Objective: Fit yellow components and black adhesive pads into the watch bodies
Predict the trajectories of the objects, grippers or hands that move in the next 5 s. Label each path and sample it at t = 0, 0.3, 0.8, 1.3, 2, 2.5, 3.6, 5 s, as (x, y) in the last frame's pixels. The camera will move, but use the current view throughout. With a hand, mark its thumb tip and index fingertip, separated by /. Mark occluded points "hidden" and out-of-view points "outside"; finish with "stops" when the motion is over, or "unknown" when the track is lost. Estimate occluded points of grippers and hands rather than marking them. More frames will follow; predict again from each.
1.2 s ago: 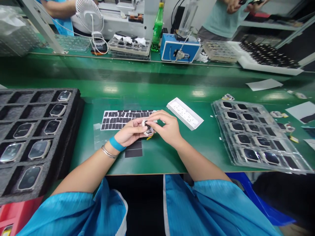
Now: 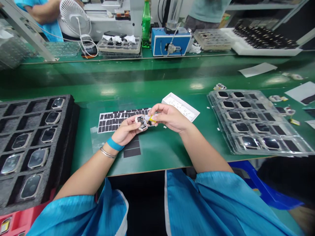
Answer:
silver watch body with yellow component: (142, 123) (143, 123) (144, 122) (143, 115) (144, 116) (144, 119) (145, 121) (146, 122)
left hand: (143, 124)/(145, 117) (143, 125)/(145, 117) (147, 121)/(149, 117) (144, 111)/(144, 108) (145, 112)/(145, 108) (148, 115)/(148, 112) (150, 117)/(151, 115) (146, 120)/(150, 115)
right hand: (150, 120)/(150, 115) (148, 118)/(146, 114) (145, 115)/(140, 113) (156, 121)/(153, 121) (154, 119)/(153, 122) (152, 118)/(154, 119) (149, 121)/(151, 121) (148, 120)/(144, 120)

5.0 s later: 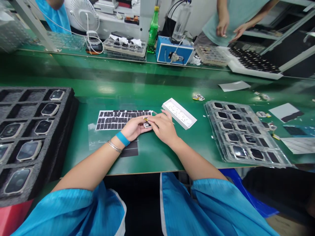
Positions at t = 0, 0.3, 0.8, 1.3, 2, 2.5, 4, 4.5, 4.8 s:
silver watch body with yellow component: (147, 123) (147, 119) (148, 119) (72, 145) outside stops
silver watch body with yellow component: (199, 97) (199, 97) (199, 97) (199, 97) (199, 97) (188, 96) (141, 119) stops
left hand: (147, 121)/(151, 117) (148, 118)/(150, 113) (153, 121)/(153, 115) (78, 150)/(75, 133) (94, 134)/(96, 123) (139, 120)/(143, 119) (146, 130)/(142, 114) (148, 128)/(142, 114) (148, 128)/(143, 114)
right hand: (149, 121)/(145, 121) (149, 122)/(148, 118) (147, 124)/(148, 114) (153, 120)/(152, 112) (191, 79)/(191, 77) (185, 97)/(187, 97) (145, 123)/(142, 124) stops

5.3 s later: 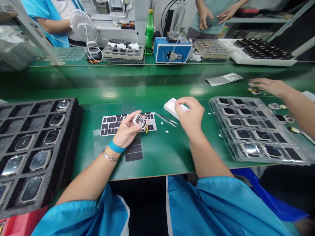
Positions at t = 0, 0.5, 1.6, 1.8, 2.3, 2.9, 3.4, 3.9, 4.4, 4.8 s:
silver watch body with yellow component: (140, 121) (141, 123) (134, 119) (138, 122) (146, 130) (140, 124) (142, 123) (141, 128) stops
left hand: (142, 126)/(141, 112) (143, 127)/(142, 116) (136, 119)/(135, 111) (140, 122)/(140, 114) (149, 130)/(151, 122) (142, 120)/(142, 117) (143, 119)/(143, 115) (146, 123)/(147, 119) stops
right hand: (176, 106)/(173, 108) (146, 123)/(149, 123) (145, 126)/(146, 123) (151, 120)/(151, 113) (148, 123)/(143, 119) (154, 125)/(152, 126) (152, 125)/(152, 127) (145, 127)/(150, 126) stops

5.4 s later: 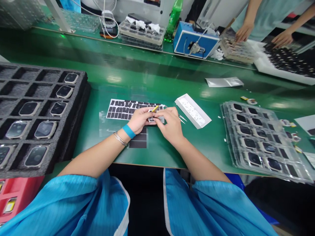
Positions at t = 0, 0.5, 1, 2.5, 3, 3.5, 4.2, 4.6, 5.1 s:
silver watch body with yellow component: (152, 118) (155, 119) (155, 119) (56, 113) (37, 87) (38, 88) (40, 90) stops
silver watch body with yellow component: (251, 102) (251, 102) (251, 102) (251, 102) (251, 102) (238, 95) (229, 91) (171, 93) (152, 107)
left hand: (156, 115)/(158, 110) (157, 118)/(162, 112) (156, 116)/(160, 112) (69, 120)/(57, 96) (50, 86)/(37, 87) unknown
right hand: (156, 117)/(156, 117) (160, 111)/(160, 112) (158, 113)/(156, 115) (157, 113)/(156, 107) (161, 110)/(160, 106) (230, 82)/(227, 80) (227, 94)/(232, 92) (174, 99)/(173, 87) (154, 112)/(152, 112)

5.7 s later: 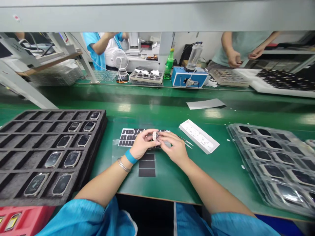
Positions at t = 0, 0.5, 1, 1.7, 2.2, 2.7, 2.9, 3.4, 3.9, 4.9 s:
silver watch body with yellow component: (156, 136) (157, 136) (157, 138) (163, 145) (161, 144) (150, 136) (153, 138) (160, 144) (154, 140) (155, 143)
left hand: (161, 144)/(158, 131) (156, 137)/(155, 127) (157, 141)/(154, 130) (161, 147)/(161, 138) (161, 144)/(161, 138) (154, 133)/(152, 129) (155, 135)/(155, 132) (161, 144)/(162, 139) (156, 137)/(155, 134) (159, 139)/(159, 135)
right hand: (161, 141)/(157, 141) (193, 130)/(190, 132) (159, 139)/(160, 135) (162, 138)/(159, 134) (160, 139)/(156, 137) (156, 145)/(156, 139) (164, 137)/(164, 130) (163, 138)/(160, 133) (165, 143)/(164, 144) (164, 139)/(166, 140)

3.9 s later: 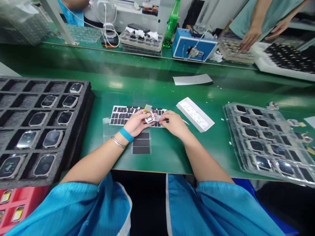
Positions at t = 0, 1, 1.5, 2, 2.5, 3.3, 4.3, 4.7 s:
silver watch body with yellow component: (150, 117) (152, 119) (151, 122) stops
left hand: (151, 114)/(150, 111) (155, 117)/(154, 113) (155, 119)/(156, 116) (155, 120)/(156, 117) (155, 119)/(156, 116) stops
right hand: (160, 121)/(159, 122) (160, 116)/(162, 117) (153, 124)/(159, 119) (153, 123)/(158, 121) (153, 123)/(159, 120) (156, 119)/(161, 121) (154, 122)/(156, 123) (153, 121)/(154, 116)

